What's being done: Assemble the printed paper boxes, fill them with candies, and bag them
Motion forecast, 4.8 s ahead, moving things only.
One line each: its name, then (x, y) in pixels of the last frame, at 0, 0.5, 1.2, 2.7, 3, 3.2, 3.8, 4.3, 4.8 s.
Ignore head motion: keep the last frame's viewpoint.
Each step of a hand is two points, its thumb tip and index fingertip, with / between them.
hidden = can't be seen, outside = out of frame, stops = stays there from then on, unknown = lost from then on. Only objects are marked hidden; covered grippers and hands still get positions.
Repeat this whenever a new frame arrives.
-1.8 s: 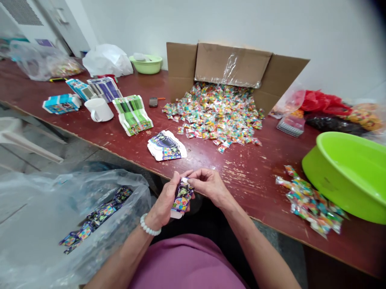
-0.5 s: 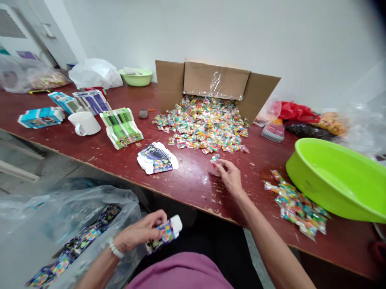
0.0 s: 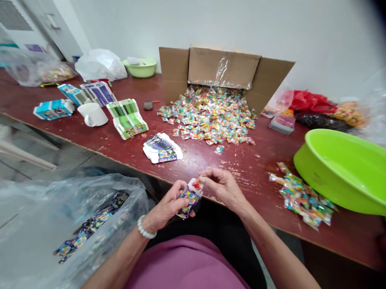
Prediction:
purple printed paper box: hidden hidden hidden (167, 155) (168, 155) (170, 178) (173, 196) (179, 188) (181, 200)
left hand: (191, 200)/(190, 194) (194, 199)/(196, 191) (182, 177)/(192, 186) (85, 199)/(89, 198) (110, 187)/(106, 182) (138, 176)/(140, 169) (185, 196)/(186, 198) (181, 189)/(170, 172) (181, 191)/(180, 188)
right hand: (199, 180)/(198, 179) (194, 186)/(194, 190) (190, 188)/(187, 189) (177, 157)/(183, 153) (180, 155)/(184, 157) (183, 164)/(186, 165) (179, 190)/(176, 182) (185, 178)/(189, 169) (184, 185)/(185, 177)

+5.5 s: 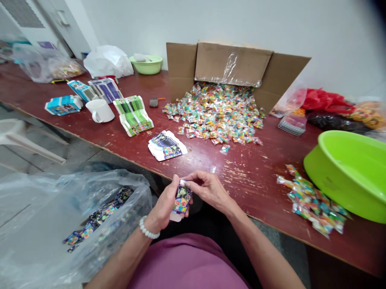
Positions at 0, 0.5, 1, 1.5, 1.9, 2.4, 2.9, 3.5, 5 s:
purple printed paper box: (182, 199) (180, 199) (185, 212) (163, 210) (186, 197) (185, 198) (181, 201) (180, 200) hidden
teal wrapped candy: (225, 149) (225, 149) (226, 147) (223, 157) (191, 185) hidden hidden hidden hidden
left hand: (180, 176)/(193, 189) (178, 174)/(191, 180) (193, 204)/(193, 202) (166, 218)/(165, 212) (193, 203)/(196, 190) (190, 188)/(195, 187) (181, 179)/(189, 183) (180, 177)/(192, 180) (95, 187)/(99, 185)
right hand: (186, 184)/(184, 184) (184, 187)/(181, 192) (224, 147)/(225, 143) (223, 154)/(224, 153) (195, 183)/(189, 180) (196, 182)/(196, 173) (187, 187)/(186, 189) (182, 187)/(186, 189) (183, 153)/(189, 153)

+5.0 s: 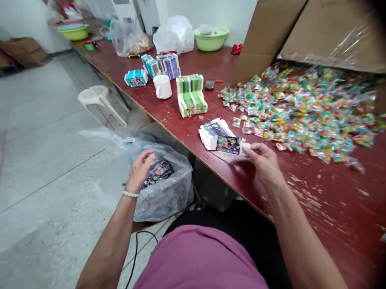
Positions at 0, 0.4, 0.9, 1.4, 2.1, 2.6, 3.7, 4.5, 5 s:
purple printed paper box: (229, 144) (223, 195) (236, 198) (241, 191) (246, 211) (234, 202) (232, 193) (209, 217) (231, 207)
teal wrapped candy: hidden hidden hidden hidden hidden hidden hidden (304, 152) (241, 192)
left hand: (154, 154)/(155, 152) (227, 200)/(238, 200) (255, 206)/(244, 208) (242, 190)/(230, 168) (248, 199)/(238, 187) (236, 178)/(244, 183) (234, 169)/(243, 181) (212, 224)/(214, 214) (238, 216)/(238, 200)
right hand: (243, 148)/(249, 149) (241, 176)/(240, 175) (248, 192)/(243, 191) (255, 182)/(255, 174) (256, 193)/(252, 187) (251, 192)/(247, 190) (246, 190)/(241, 190) (305, 154)/(300, 149) (245, 196)/(241, 195)

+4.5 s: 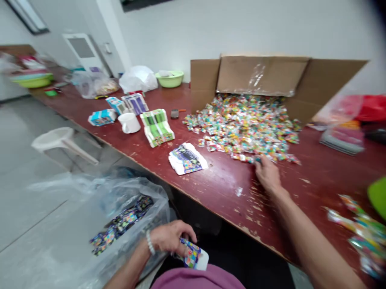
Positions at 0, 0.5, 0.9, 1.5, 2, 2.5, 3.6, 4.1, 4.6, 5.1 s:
purple printed paper box: (191, 254) (203, 235) (207, 234) (203, 224) (201, 222) (202, 225) hidden hidden hidden hidden
purple printed paper box: hidden hidden hidden hidden hidden hidden (193, 167) (191, 167) (206, 220) (206, 205)
teal wrapped candy: (256, 161) (211, 215) hidden hidden hidden hidden hidden hidden hidden hidden
left hand: (194, 262)/(196, 248) (208, 244)/(210, 225) (210, 218)/(217, 222) (207, 204)/(211, 202) (202, 199)/(207, 198) (200, 194)/(213, 194) unknown
right hand: (257, 162)/(253, 158) (213, 219)/(213, 217) (217, 216)/(214, 209) (214, 213)/(212, 208) (214, 209)/(212, 213) (214, 215)/(209, 217) (202, 169)/(206, 164) (203, 166)/(207, 169) (216, 197)/(213, 197) (218, 200)/(216, 203)

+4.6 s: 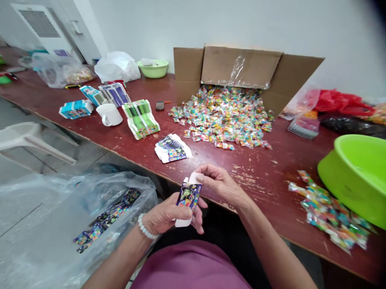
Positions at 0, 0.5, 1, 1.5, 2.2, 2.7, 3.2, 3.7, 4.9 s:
purple printed paper box: (188, 198) (189, 187) (193, 194) (192, 203) (194, 201) (194, 202) (186, 191) (190, 185) (199, 206)
colorful wrapped candy: (229, 147) (229, 147) (229, 147) (229, 147) (229, 147) (229, 147) (228, 148) (212, 183) hidden
left hand: (195, 216)/(205, 207) (202, 194)/(201, 192) (195, 190)/(189, 177) (194, 191)/(187, 180) (192, 183)/(203, 200) (196, 185)/(200, 182) (192, 186)/(188, 179) (188, 182)/(181, 174) (205, 211)/(209, 195)
right hand: (197, 177)/(194, 178) (199, 180)/(198, 185) (201, 180)/(200, 181) (200, 185)/(200, 187) (199, 184)/(198, 187) (201, 184)/(198, 188) (227, 150)/(230, 151) (215, 182)/(213, 181) (208, 195)/(204, 192)

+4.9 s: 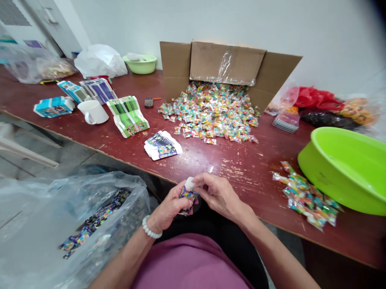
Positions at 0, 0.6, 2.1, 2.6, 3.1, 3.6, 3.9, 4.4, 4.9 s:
purple printed paper box: hidden hidden (165, 152) (167, 151) (180, 152) (179, 194) (182, 191) (187, 184) (186, 196)
purple printed paper box: hidden hidden hidden hidden (166, 153) (175, 154) stops
left hand: (193, 203)/(198, 188) (182, 176)/(193, 187) (97, 195)/(97, 193) (139, 171)/(137, 163) (151, 169)/(150, 161) (178, 192)/(192, 193) (192, 196)/(195, 198) (188, 186)/(178, 171) (186, 187)/(186, 181)
right hand: (196, 188)/(192, 185) (191, 184)/(193, 186) (174, 151)/(181, 147) (181, 149)/(182, 151) (190, 148)/(195, 152) (191, 172)/(192, 175) (190, 174)/(186, 171) (192, 173)/(192, 172) (192, 176)/(195, 181)

